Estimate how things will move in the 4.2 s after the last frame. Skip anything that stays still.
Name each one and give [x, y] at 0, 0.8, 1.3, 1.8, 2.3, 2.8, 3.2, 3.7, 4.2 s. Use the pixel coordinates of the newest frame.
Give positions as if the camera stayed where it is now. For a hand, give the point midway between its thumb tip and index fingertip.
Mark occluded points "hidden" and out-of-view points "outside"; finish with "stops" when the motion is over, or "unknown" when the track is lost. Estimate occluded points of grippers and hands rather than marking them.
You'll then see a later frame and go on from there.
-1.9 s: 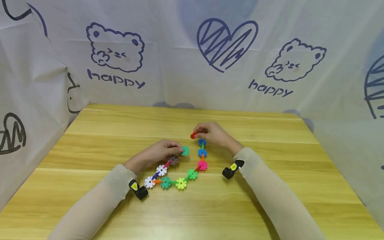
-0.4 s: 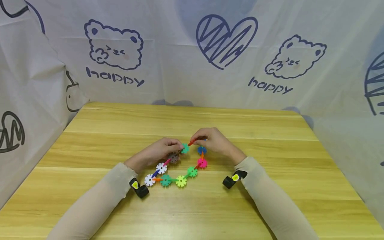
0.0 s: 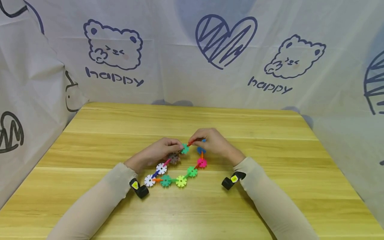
multicolored chain of plastic snowflake blocks: [179, 167] [178, 166] [177, 166] [178, 165] [178, 166] [178, 166] [178, 167] [182, 162] [183, 159]
left hand: [183, 148] [184, 147] [188, 142] [188, 143] [186, 142] [186, 143] [187, 143] [190, 138] [191, 138]
right hand: [189, 142] [190, 143] [189, 142] [188, 141] [198, 131] [199, 135] [199, 137] [201, 132] [203, 130]

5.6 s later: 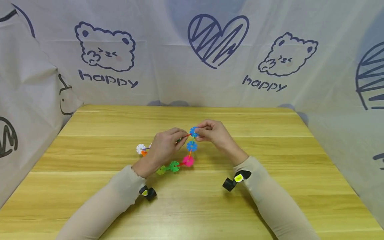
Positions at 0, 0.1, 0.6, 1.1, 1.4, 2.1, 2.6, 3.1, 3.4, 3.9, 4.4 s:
multicolored chain of plastic snowflake blocks: [174, 157] [174, 157] [174, 157] [179, 160] [179, 159] [183, 152] [184, 137] [183, 132] [184, 129] [186, 128] [190, 125]
red plastic snowflake block: [188, 135] [188, 135] [189, 135] [191, 136] [192, 137] [188, 127] [176, 113] [170, 110] [168, 110] [167, 111] [169, 114]
left hand: [187, 136] [188, 136] [188, 136] [189, 135] [186, 139] [182, 135] [174, 122] [170, 119] [169, 118] [170, 119] [171, 115]
right hand: [195, 129] [195, 130] [195, 131] [196, 129] [196, 128] [200, 123] [208, 131] [199, 146] [198, 146] [199, 145] [208, 140]

